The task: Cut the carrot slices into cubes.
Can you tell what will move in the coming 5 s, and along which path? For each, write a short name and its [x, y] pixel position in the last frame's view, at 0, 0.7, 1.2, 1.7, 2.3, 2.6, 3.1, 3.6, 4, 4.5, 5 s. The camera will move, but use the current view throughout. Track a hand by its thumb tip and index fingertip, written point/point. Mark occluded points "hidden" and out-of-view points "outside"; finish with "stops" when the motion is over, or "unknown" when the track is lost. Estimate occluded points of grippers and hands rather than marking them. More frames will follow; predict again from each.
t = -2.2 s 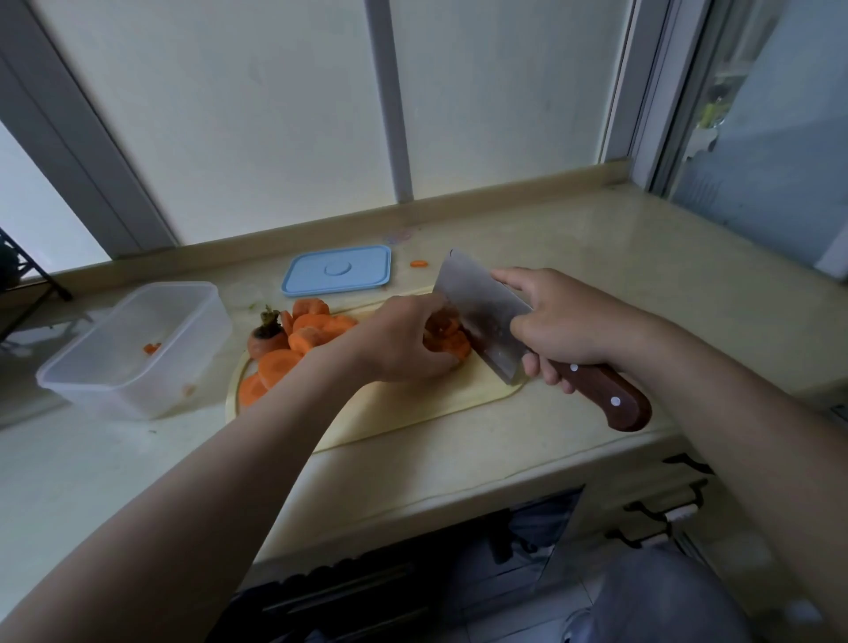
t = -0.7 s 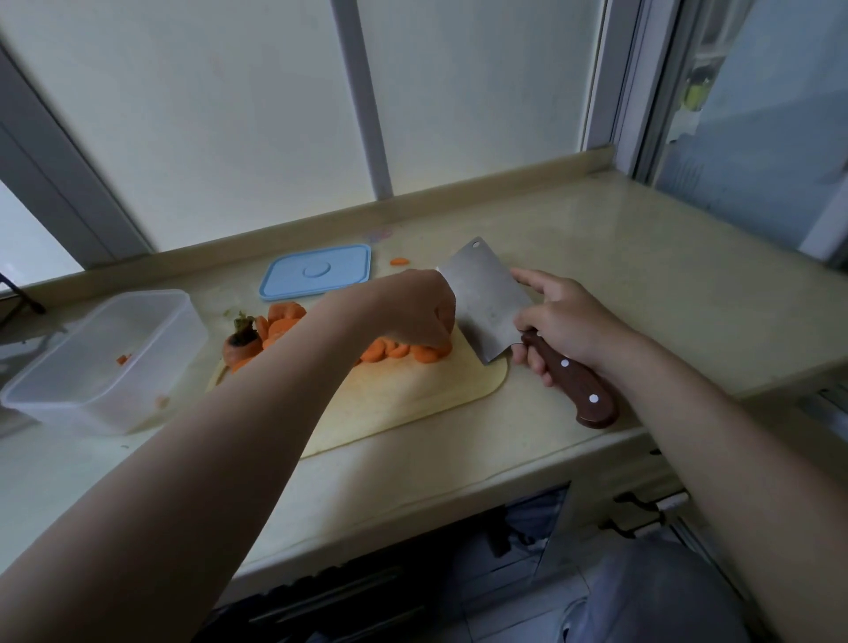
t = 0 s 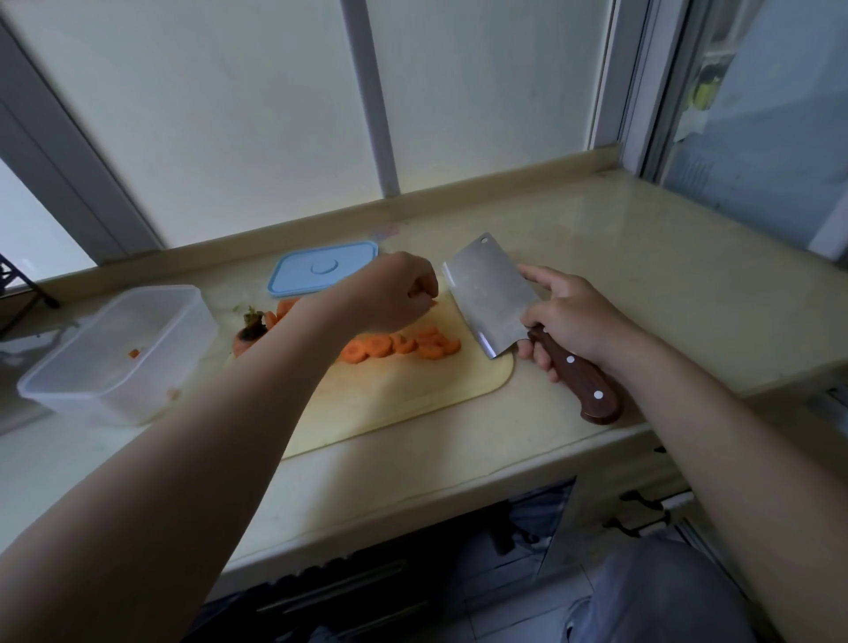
cleaver with wooden handle: [507, 309] [508, 309] [477, 314] [466, 318] [472, 321] [466, 322] [479, 324] [482, 323] [484, 323] stops
left hand: [425, 294]/[433, 295] [443, 354]/[442, 307] [442, 352]/[438, 303] [427, 350]/[438, 314] [430, 356]/[433, 322] [446, 361]/[428, 320] [436, 354]/[427, 320] [409, 353]/[416, 319] [409, 351]/[421, 319] [412, 328]/[418, 308] [441, 360]/[435, 297]
right hand: [529, 319]/[502, 264] [531, 321]/[504, 265] [505, 322]/[464, 273] [495, 323]/[456, 271] [498, 322]/[463, 260] [487, 326]/[465, 289] [501, 325]/[471, 279] [506, 321]/[476, 262] [507, 324]/[481, 260] [514, 325]/[487, 263] [514, 325]/[483, 267]

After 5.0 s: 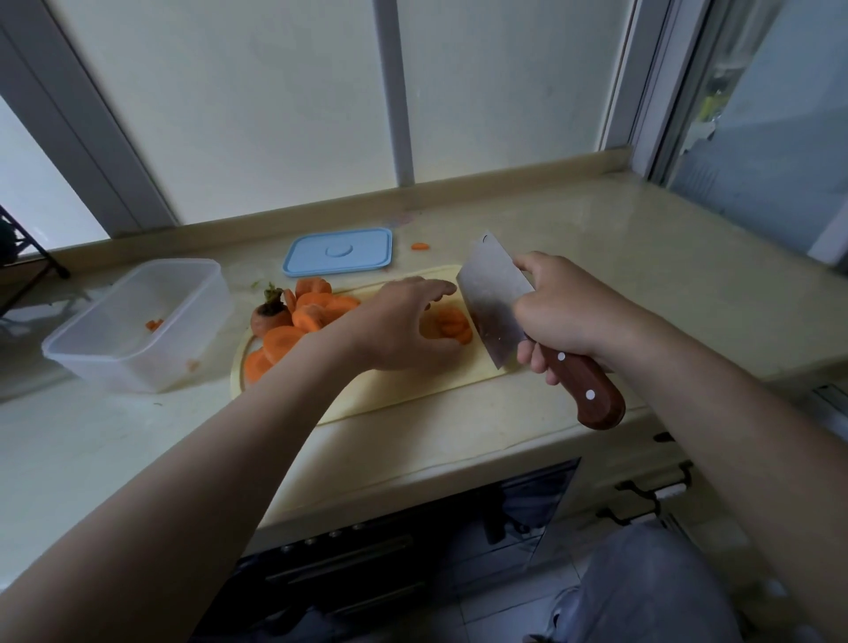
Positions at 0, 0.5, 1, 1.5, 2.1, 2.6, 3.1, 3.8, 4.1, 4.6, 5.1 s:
cleaver with wooden handle: [505, 312] [510, 305] [516, 287] [518, 283] [522, 285] [521, 286] [509, 282] [475, 303] stops
left hand: [457, 342]/[453, 282] [452, 320]/[447, 271] [417, 245]/[423, 234] [423, 244]/[426, 241] [446, 303]/[456, 284] [447, 334]/[450, 304] [436, 333]/[443, 315] [443, 333]/[444, 322] [445, 333]/[443, 324] [438, 325]/[444, 319] [487, 190]/[486, 179]
right hand: [532, 310]/[503, 254] [536, 308]/[500, 255] [538, 302]/[513, 252] [542, 301]/[522, 243] [540, 301]/[522, 248] [539, 301]/[520, 250] [532, 289]/[498, 227] [498, 302]/[456, 234] [495, 305]/[454, 239] [496, 311]/[456, 245] [486, 312]/[449, 251]

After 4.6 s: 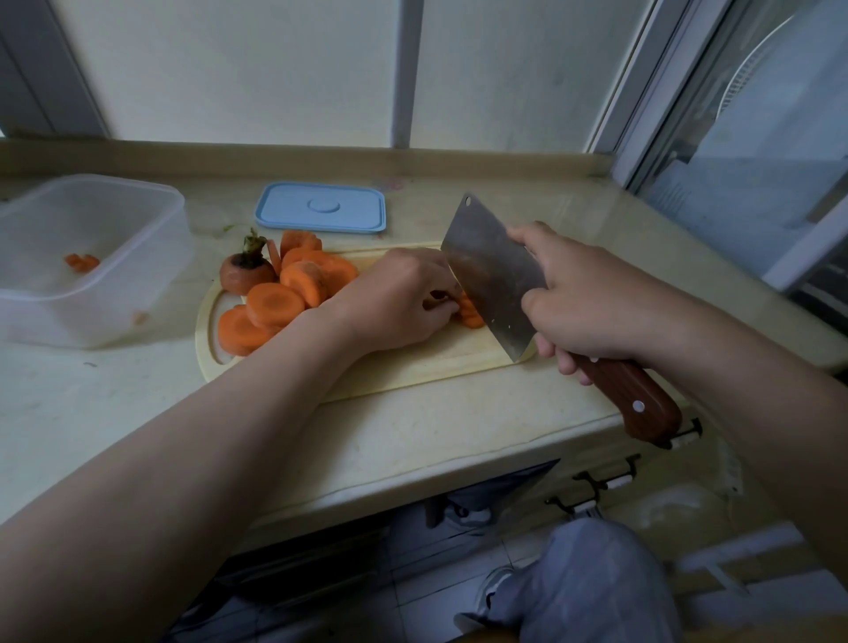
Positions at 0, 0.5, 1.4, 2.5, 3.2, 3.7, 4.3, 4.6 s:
cleaver with wooden handle: [507, 289] [498, 289] [496, 296] [496, 290] [476, 294] [487, 300] [552, 290] [551, 297]
bunch of small carrot slices: [469, 312] [464, 307] [464, 307] [457, 308] [450, 307] [451, 309] [467, 308] [467, 308]
left hand: [451, 304]/[458, 298] [528, 164]/[518, 153] [477, 186]/[483, 170] [443, 305]/[445, 302] [443, 305]/[444, 299] [439, 303]/[443, 298] [425, 289]/[434, 277] [460, 289]/[458, 259]
right hand: [532, 295]/[494, 218] [524, 295]/[485, 223] [524, 313]/[478, 238] [525, 293]/[486, 212] [504, 314]/[458, 247] [507, 319]/[468, 243] [577, 302]/[555, 243] [572, 315]/[548, 254]

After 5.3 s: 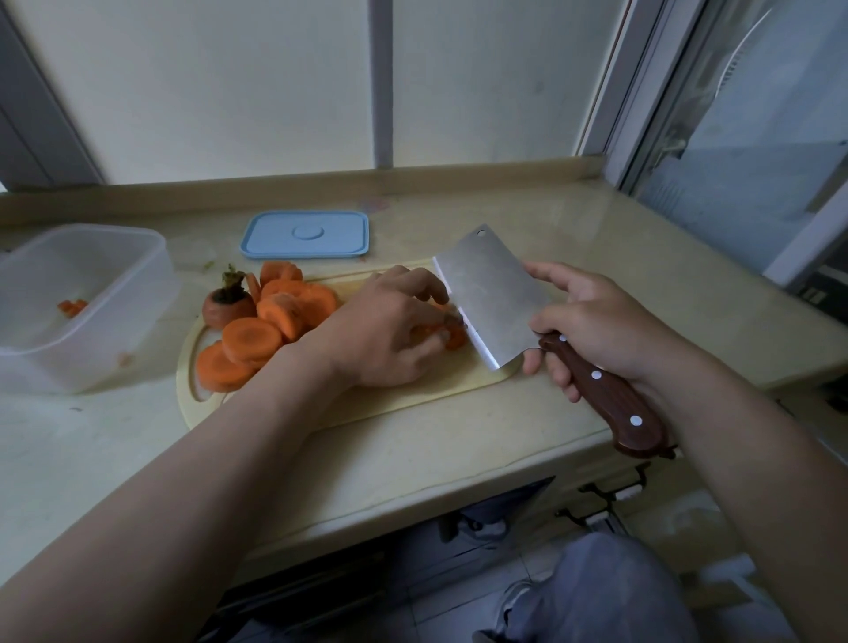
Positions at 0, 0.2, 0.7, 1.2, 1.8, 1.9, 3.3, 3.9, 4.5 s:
cleaver with wooden handle: [514, 310] [516, 308] [521, 309] [532, 329] [505, 346] [510, 338] [167, 230] [499, 277] [507, 276]
bunch of small carrot slices: [449, 331] [449, 331] [441, 325] [451, 330] hidden hidden [45, 321] stops
left hand: [444, 337]/[452, 333] [438, 333]/[447, 318] [429, 320]/[440, 299] [455, 316]/[432, 282] [489, 277]/[463, 275] [485, 278]/[474, 287] outside/[26, 180] [390, 317]/[401, 266] [382, 328]/[400, 292]
right hand: [535, 322]/[509, 263] [538, 320]/[513, 263] [546, 320]/[520, 264] [553, 343]/[537, 281] [507, 352]/[480, 321] [512, 351]/[490, 331] [207, 238]/[156, 190] [516, 290]/[506, 246] [523, 294]/[515, 252]

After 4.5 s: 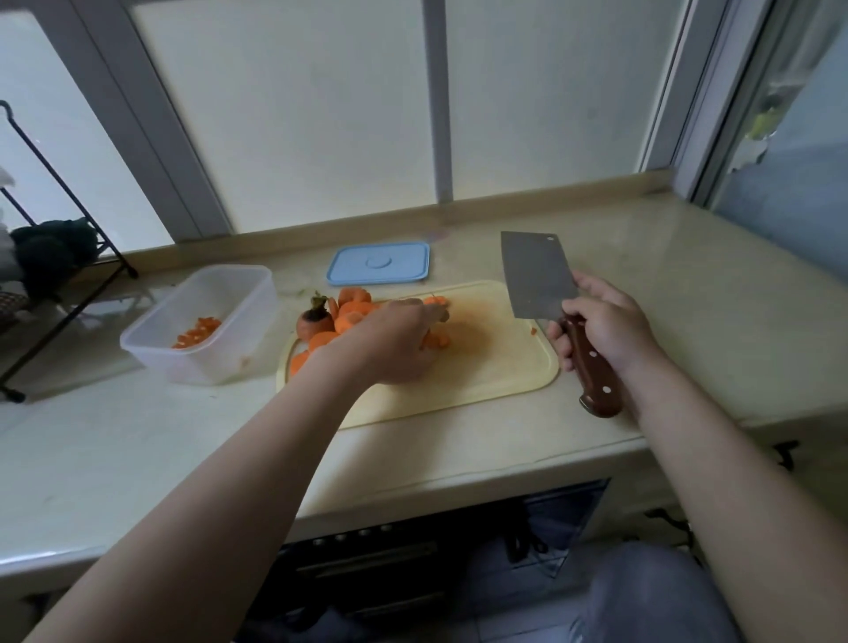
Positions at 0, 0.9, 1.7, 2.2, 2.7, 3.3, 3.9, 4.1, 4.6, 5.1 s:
cleaver with wooden handle: [549, 293] [552, 291] [521, 328] [506, 329] [557, 303] [523, 314] [568, 326] [590, 319] [582, 338] [541, 349]
left hand: [432, 340]/[449, 310] [476, 337]/[488, 319] [462, 337]/[482, 307] [464, 336]/[486, 301] [457, 331]/[474, 297] [441, 296]/[453, 281] [440, 315]/[455, 272] [460, 330]/[478, 290] [475, 333]/[488, 298] [487, 335]/[492, 306]
right hand: [563, 310]/[557, 271] [565, 304]/[562, 263] [543, 320]/[503, 278] [523, 332]/[495, 276] [578, 301]/[558, 251] [543, 328]/[521, 293] [586, 331]/[573, 284] [610, 325]/[600, 277] [604, 344]/[592, 296] [562, 353]/[545, 303]

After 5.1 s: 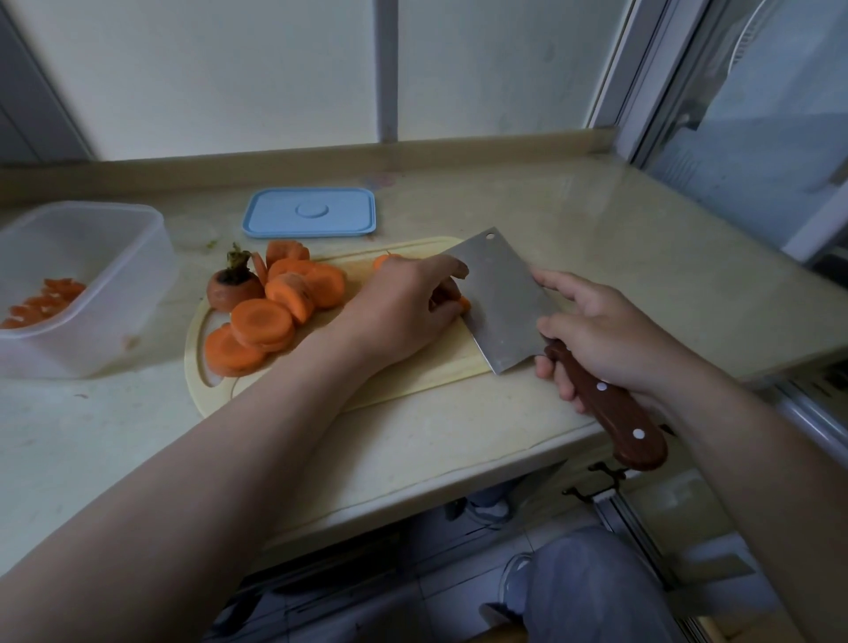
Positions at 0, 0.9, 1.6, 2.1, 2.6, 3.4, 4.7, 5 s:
cleaver with wooden handle: [519, 317] [259, 194] [375, 185] [512, 245] [521, 242] stops
small stack of carrot pieces: [386, 262] [386, 262] [386, 262] [386, 262] [405, 272] [439, 288] [447, 291] [447, 291]
left hand: [460, 301]/[464, 267] [185, 169]/[229, 173] [181, 205]/[201, 184] [391, 256]/[408, 232] [414, 260]/[417, 260] [438, 291]/[454, 266] [416, 306]/[430, 306] [408, 279]/[427, 282]
right hand: [545, 321]/[524, 264] [280, 207]/[231, 158] [396, 192]/[372, 140] [529, 260]/[524, 209] [539, 258]/[542, 209] stops

